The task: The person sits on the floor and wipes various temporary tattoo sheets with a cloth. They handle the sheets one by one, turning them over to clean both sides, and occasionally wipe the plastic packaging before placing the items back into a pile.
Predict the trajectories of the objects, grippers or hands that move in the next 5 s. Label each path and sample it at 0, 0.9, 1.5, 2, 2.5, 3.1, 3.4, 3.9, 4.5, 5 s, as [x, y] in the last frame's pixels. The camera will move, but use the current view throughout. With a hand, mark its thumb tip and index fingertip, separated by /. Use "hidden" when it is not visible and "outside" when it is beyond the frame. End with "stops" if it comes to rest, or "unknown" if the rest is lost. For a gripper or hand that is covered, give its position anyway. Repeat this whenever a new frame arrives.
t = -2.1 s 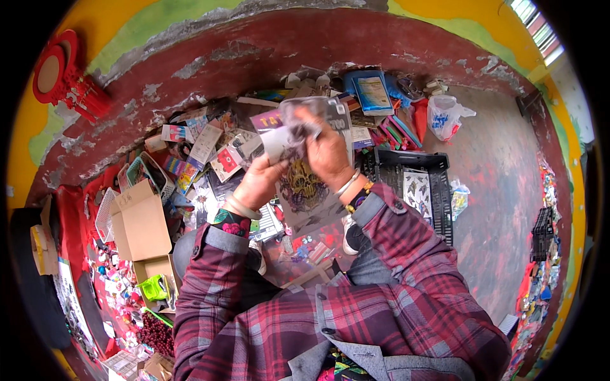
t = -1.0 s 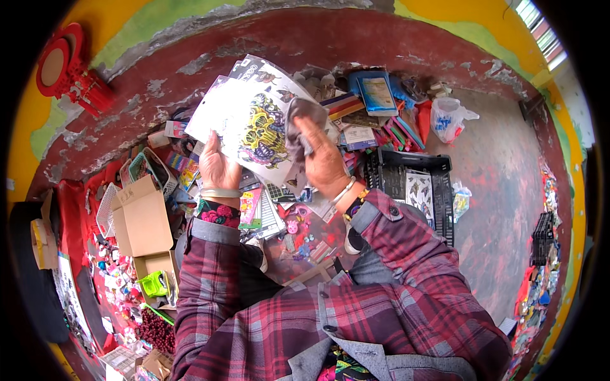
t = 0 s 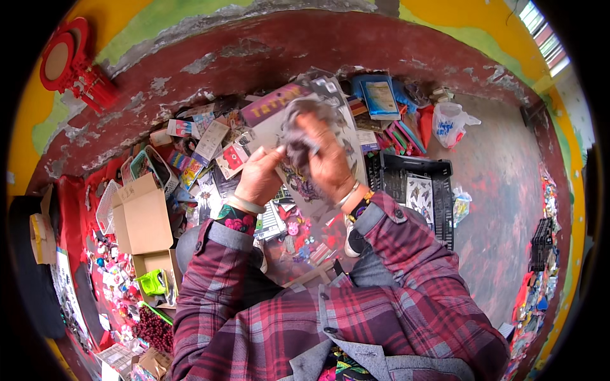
grey-purple cloth: [303, 131] [285, 142] [347, 153] [324, 180] [323, 166] [416, 163] [462, 245] [435, 294] hidden hidden
yellow skull tattoo sheet: [291, 152] [254, 133] [240, 129] [250, 129] [259, 123] [402, 87] [478, 188] [443, 258] [414, 270] [410, 270]
butterfly tattoo sheet with black back: [337, 114] [291, 100] [285, 122] [288, 98] [265, 76] [277, 134] [281, 138] [275, 144] [273, 157] [275, 161]
lettering tattoo sheet: hidden hidden hidden hidden hidden [224, 93] [226, 93] [234, 95] [234, 113] [236, 117]
left hand: [278, 146]/[290, 140] [217, 127]/[234, 112] [206, 126]/[213, 113] [213, 126]/[221, 113] [220, 127]/[225, 116] [213, 124]/[231, 113] [217, 123]/[231, 113] [222, 126]/[234, 119] [225, 137]/[237, 130] [230, 141]/[239, 133]
right hand: [310, 149]/[296, 122] [297, 160]/[279, 147] [351, 127]/[336, 119] [306, 142]/[296, 144] [316, 135]/[315, 134] [423, 129]/[420, 139] [473, 214]/[470, 227] [443, 274]/[443, 273] [421, 268]/[423, 264] [427, 270]/[427, 271]

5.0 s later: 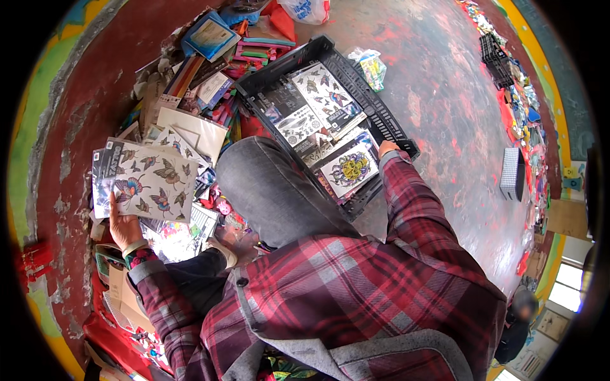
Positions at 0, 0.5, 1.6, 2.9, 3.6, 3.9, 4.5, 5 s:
grey-purple cloth: hidden hidden [174, 150] [177, 83] [123, 180] [131, 152] [126, 162] [122, 160]
butterfly tattoo sheet with black back: [152, 181] [157, 183] [133, 185] [144, 181] [161, 177] stops
lettering tattoo sheet: [100, 186] [97, 168] [87, 200] hidden hidden hidden hidden hidden
left hand: [111, 205]/[113, 191] [116, 197]/[108, 179] [104, 203]/[83, 197] [124, 191]/[124, 180] [140, 189]/[138, 171] [142, 187]/[139, 170] [143, 189]/[139, 172] [147, 186]/[145, 171]
right hand: [383, 149]/[384, 149] [287, 74]/[281, 73] [141, 138]/[147, 139] [165, 39]/[158, 38] [134, 179]/[109, 175] [137, 139]/[108, 133] [134, 152]/[106, 147] [131, 148]/[102, 147]

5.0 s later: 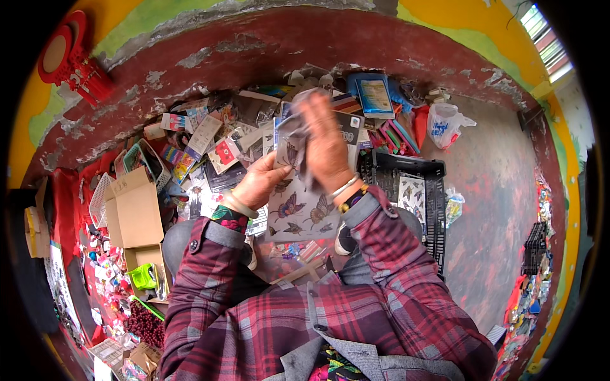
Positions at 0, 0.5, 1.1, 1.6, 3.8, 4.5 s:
grey-purple cloth: [299, 133] [279, 135] [257, 158] [262, 160] [363, 158] [372, 147]
butterfly tattoo sheet with black back: [307, 176] [297, 165] [293, 148] [287, 140] [277, 123] [351, 81]
lettering tattoo sheet: hidden hidden [336, 161] hidden hidden [233, 140]
left hand: [288, 169]/[295, 156] [267, 157]/[273, 137] [238, 136]/[261, 136] [238, 137]/[259, 129] [273, 157]/[275, 141] [232, 131]/[227, 129]
right hand: [312, 132]/[299, 105] [298, 148]/[283, 123] [269, 178]/[252, 156] [275, 167]/[259, 143] [367, 100]/[339, 114] [380, 105]/[375, 118]

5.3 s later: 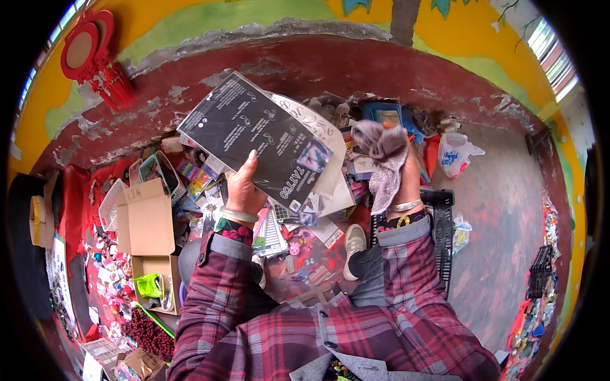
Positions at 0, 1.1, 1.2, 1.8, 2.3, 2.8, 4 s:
grey-purple cloth: [383, 157] [318, 169] [308, 169] [293, 170] [315, 158] [344, 143] [346, 136]
butterfly tattoo sheet with black back: [257, 141] [272, 150] [270, 151] [295, 153] [297, 161] [318, 175] [318, 170]
lettering tattoo sheet: [313, 129] [309, 110] [311, 117] [350, 164] [362, 171] hidden hidden
left hand: [251, 154]/[266, 149] [236, 150]/[267, 139] [234, 149]/[267, 138] [303, 201]/[312, 181] [305, 210]/[316, 185] [314, 223]/[330, 207] [309, 220]/[330, 195]
right hand: [403, 132]/[380, 127] [315, 174]/[311, 150] [312, 178]/[307, 155] [309, 182]/[295, 162] [324, 165]/[316, 147] [353, 149]/[345, 131] [358, 147]/[351, 128]

